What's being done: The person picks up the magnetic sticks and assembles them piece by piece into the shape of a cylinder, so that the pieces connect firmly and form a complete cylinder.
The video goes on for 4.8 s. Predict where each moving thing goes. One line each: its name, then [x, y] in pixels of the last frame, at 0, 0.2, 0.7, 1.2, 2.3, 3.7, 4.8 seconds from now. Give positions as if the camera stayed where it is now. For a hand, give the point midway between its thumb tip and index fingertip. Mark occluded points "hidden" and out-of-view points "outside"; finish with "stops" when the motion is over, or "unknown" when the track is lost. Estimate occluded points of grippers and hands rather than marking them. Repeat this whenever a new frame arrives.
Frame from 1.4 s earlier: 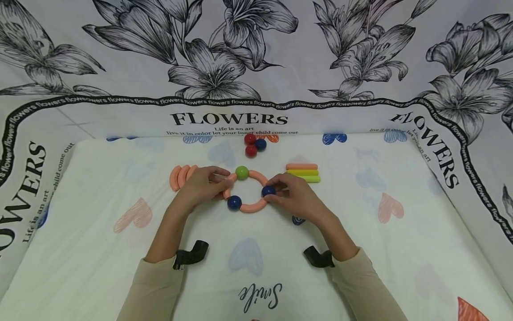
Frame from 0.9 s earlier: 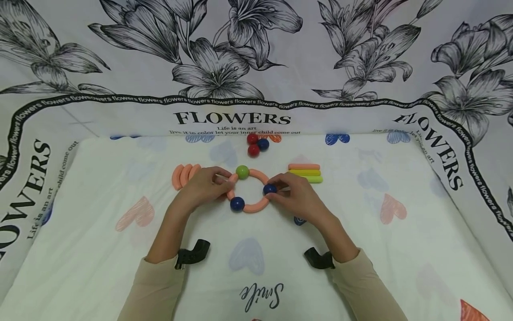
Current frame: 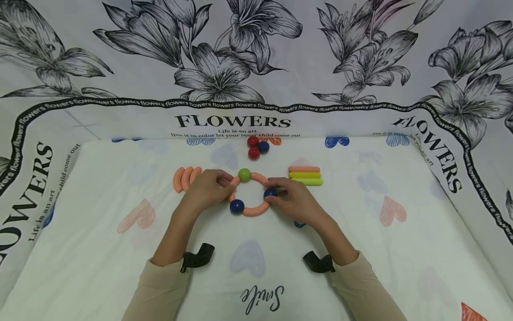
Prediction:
lime green straight magnetic stick: [308, 182] [308, 182] [308, 182] [308, 182] [300, 180] [278, 173] [238, 188]
right hand: [259, 193] [259, 194] [261, 195] [263, 190] [293, 183] [272, 176] [231, 188]

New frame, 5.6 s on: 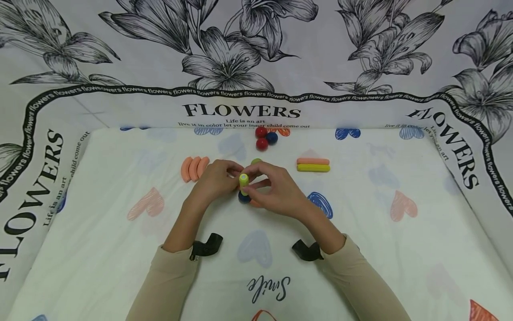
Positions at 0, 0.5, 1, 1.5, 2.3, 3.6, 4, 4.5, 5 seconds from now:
yellow straight magnetic stick: [313, 168] [313, 168] [313, 168] [313, 168] [308, 171] [262, 147] [257, 150] stops
right hand: [236, 185] [242, 180] [269, 159] [303, 160] [300, 171] [257, 145] [252, 150] stops

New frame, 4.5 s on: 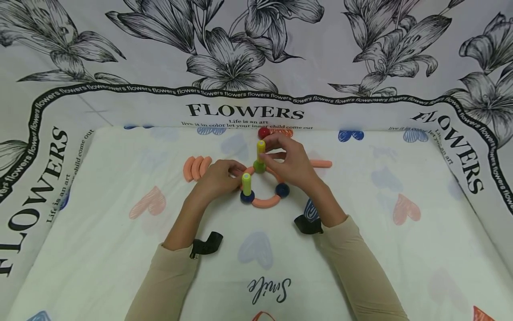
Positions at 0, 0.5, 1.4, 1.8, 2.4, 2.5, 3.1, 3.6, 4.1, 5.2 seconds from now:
salmon pink straight magnetic stick: [319, 163] [319, 163] [319, 163] [314, 163] [310, 162] [309, 163] [293, 160] [288, 176] [285, 180] [286, 180]
right hand: [256, 151] [255, 152] [257, 154] [274, 152] [299, 162] [300, 164] [287, 162] [281, 179] [278, 183] [278, 184]

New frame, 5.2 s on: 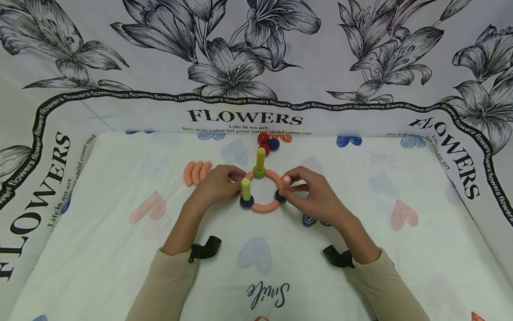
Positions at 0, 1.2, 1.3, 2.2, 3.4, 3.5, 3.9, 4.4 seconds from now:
left hand: [238, 181] [239, 203] [242, 203] stops
right hand: [277, 189] [276, 189] [277, 189] [284, 187] [256, 149] [256, 149] [257, 152] [259, 156]

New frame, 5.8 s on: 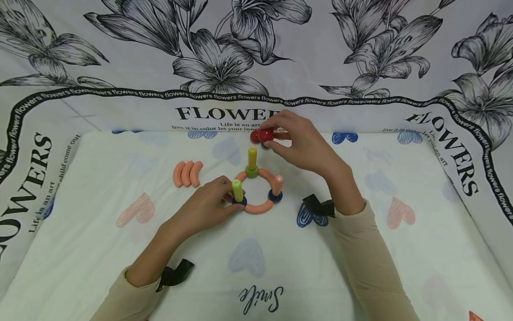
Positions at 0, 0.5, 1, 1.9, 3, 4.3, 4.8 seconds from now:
red magnetic ball: [265, 136] [253, 157] [243, 171] [236, 179] stops
right hand: [258, 139] [244, 162] [236, 177] [228, 186] [248, 165] [259, 129] [252, 132]

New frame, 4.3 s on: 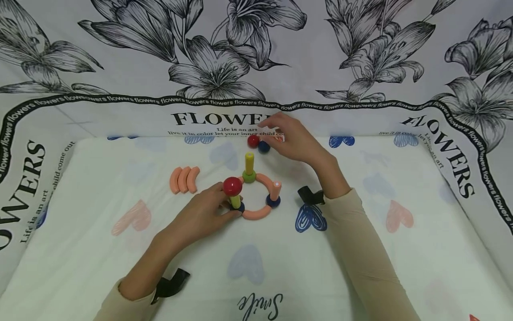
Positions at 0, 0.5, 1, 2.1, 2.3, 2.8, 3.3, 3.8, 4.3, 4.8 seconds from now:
dark blue magnetic ball: [264, 147] [264, 147] [263, 145] [266, 148] [264, 146] [263, 148] [255, 144] [249, 151] stops
right hand: [256, 133] [248, 136] [251, 145] [257, 148] [254, 148] [254, 150] [247, 149] [243, 155] stops

